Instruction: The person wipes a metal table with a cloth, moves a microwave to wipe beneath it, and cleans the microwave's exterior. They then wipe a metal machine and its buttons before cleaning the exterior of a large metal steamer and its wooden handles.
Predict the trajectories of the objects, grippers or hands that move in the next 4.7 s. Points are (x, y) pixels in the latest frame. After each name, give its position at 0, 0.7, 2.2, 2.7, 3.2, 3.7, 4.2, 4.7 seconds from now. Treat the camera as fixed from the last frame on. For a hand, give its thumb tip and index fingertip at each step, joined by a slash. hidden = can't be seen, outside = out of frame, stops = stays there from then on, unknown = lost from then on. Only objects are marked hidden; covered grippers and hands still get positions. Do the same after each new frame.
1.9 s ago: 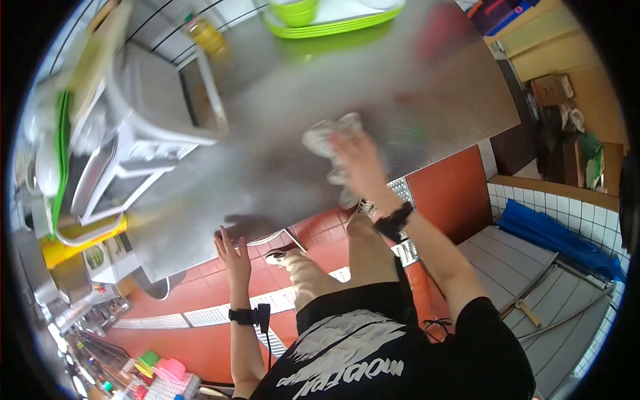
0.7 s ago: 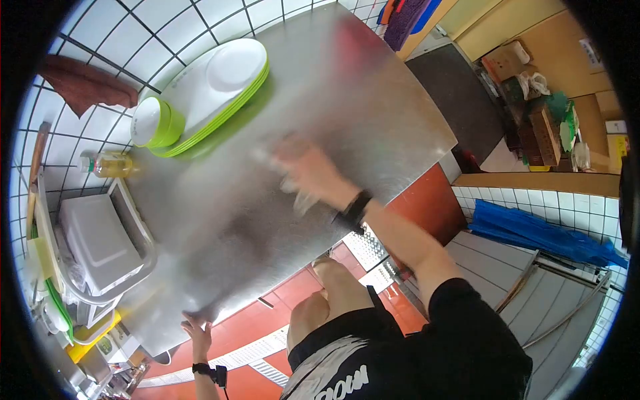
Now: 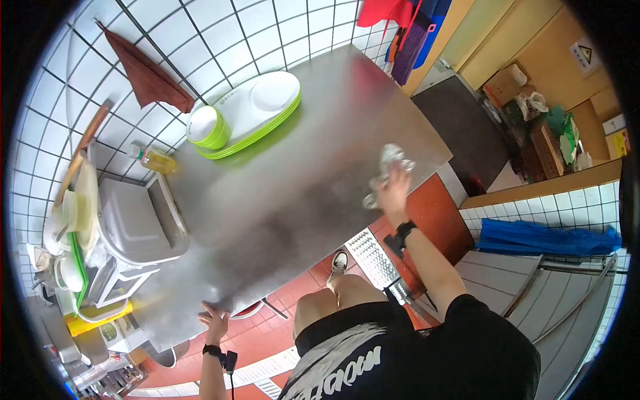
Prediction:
crumpled white-grey cloth: (391, 168) (299, 226) (369, 157) (370, 156) (369, 155) (369, 158) (283, 228) (257, 222)
left hand: (229, 314)/(201, 303) (230, 313)/(201, 305) (228, 313)/(200, 304) (229, 312)/(201, 303) (229, 312)/(200, 302) (227, 312)/(200, 304) (227, 315)/(200, 304) (233, 299)/(214, 284)
right hand: (380, 181)/(390, 162) (328, 241)/(302, 234) (378, 176)/(361, 154) (375, 177)/(361, 154) (374, 177)/(361, 155) (374, 180)/(362, 157) (299, 257)/(277, 240) (278, 240)/(262, 237)

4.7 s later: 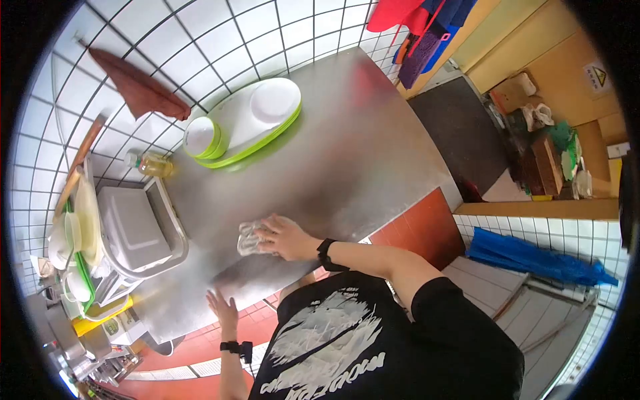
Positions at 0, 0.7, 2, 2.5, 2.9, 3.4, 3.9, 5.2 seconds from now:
crumpled white-grey cloth: (256, 236) (313, 107) (423, 135) (225, 233) (202, 306) (396, 181) (281, 265) (325, 233)
left hand: (232, 300)/(214, 286) (268, 275)/(250, 258) (268, 271)/(255, 256) (221, 327)/(221, 320) (205, 326)/(202, 318) (238, 290)/(231, 274) stops
right hand: (276, 253)/(260, 250) (328, 118)/(314, 108) (417, 145)/(426, 131) (233, 257)/(223, 239) (219, 316)/(208, 315) (389, 199)/(398, 184) (293, 275)/(283, 274) (350, 242)/(339, 241)

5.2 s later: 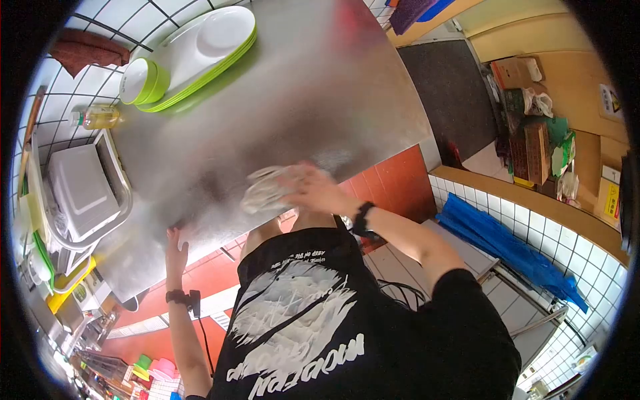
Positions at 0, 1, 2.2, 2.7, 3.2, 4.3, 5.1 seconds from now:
crumpled white-grey cloth: (270, 188) outside (173, 208) (121, 154) (122, 245) (114, 290) (201, 261)
left hand: (184, 245)/(175, 228) (193, 241)/(175, 229) (180, 258)/(166, 236) (157, 278)/(154, 266) (130, 271)/(118, 263) (119, 284)/(113, 289) (207, 258)/(194, 256)
right hand: (299, 200)/(285, 198) (309, 6)/outside (188, 221)/(173, 215) (133, 169)/(125, 157) (138, 261)/(124, 250) (225, 207)/(226, 189) (246, 236)/(245, 228)

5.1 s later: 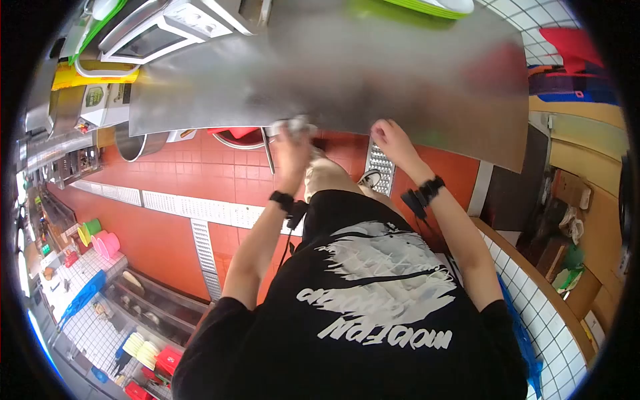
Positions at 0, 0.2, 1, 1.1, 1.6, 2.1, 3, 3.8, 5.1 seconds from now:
crumpled white-grey cloth: (293, 131) (410, 157) (423, 182) (422, 168) (521, 186) (496, 167) (227, 132) (160, 124) (212, 114)
left hand: (305, 132)/(287, 122) (415, 167)/(418, 150) (416, 147)/(417, 138) (373, 124)/(374, 118) (249, 166)/(252, 162) (280, 172)/(286, 163) (180, 161)/(185, 153) (179, 143)/(166, 120) (217, 118)/(219, 93)
right hand: (373, 136)/(376, 130) (434, 172)/(431, 167) (436, 175)/(425, 169) (437, 158)/(433, 158) (526, 182)/(524, 178) (501, 160)/(498, 160) (230, 117)/(221, 122) (189, 117)/(181, 101) (231, 119)/(232, 100)

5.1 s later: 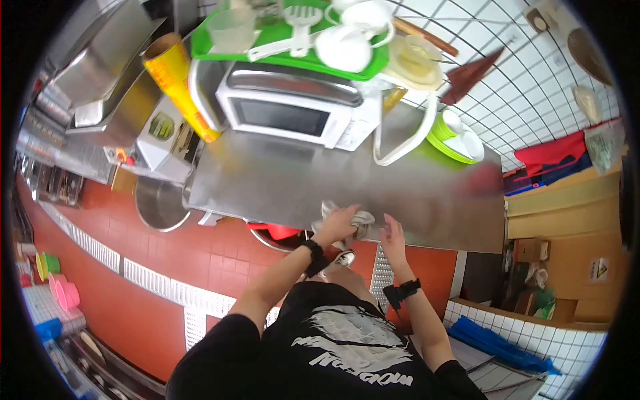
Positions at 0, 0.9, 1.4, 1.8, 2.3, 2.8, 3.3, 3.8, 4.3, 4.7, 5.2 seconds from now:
crumpled white-grey cloth: (346, 221) (437, 107) (373, 169) (358, 181) (364, 127) (361, 131) (341, 176) (343, 151) (329, 138) (316, 154) (300, 143)
left hand: (353, 226)/(357, 205) (320, 219)/(320, 207) (279, 214)/(282, 199) (272, 217)/(275, 199) stops
right hand: (382, 231)/(385, 217) (426, 117)/(444, 102) (369, 176)/(379, 164) (357, 180)/(364, 164) (365, 139)/(369, 119) (362, 140)/(358, 124) (343, 176)/(346, 158) (342, 163)/(341, 143) (339, 157)/(324, 138) (321, 165)/(313, 159) (307, 156)/(296, 150)

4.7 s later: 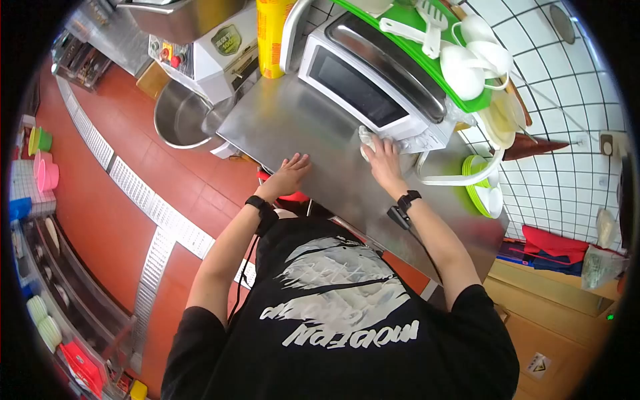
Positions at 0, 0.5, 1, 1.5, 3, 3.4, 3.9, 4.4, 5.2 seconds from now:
crumpled white-grey cloth: (374, 143) (360, 125) (334, 147) (337, 71) (345, 100) (306, 114) (317, 9) (284, 66) (308, 98)
left hand: (299, 183)/(310, 163) (298, 184)/(310, 164) (341, 136)/(333, 120) (353, 75)/(328, 63) (337, 77)/(316, 66) (311, 104)/(303, 86) (309, 32)/(323, 9) (282, 86)/(288, 66) (310, 112)/(318, 94)
right hand: (374, 157)/(368, 147) (360, 139)/(352, 128) (351, 142)/(349, 129) (405, 237)/(401, 235) (408, 237)/(404, 233) (407, 238)/(404, 234) (401, 221)/(397, 217) (383, 230)/(388, 231) (367, 237)/(382, 234)

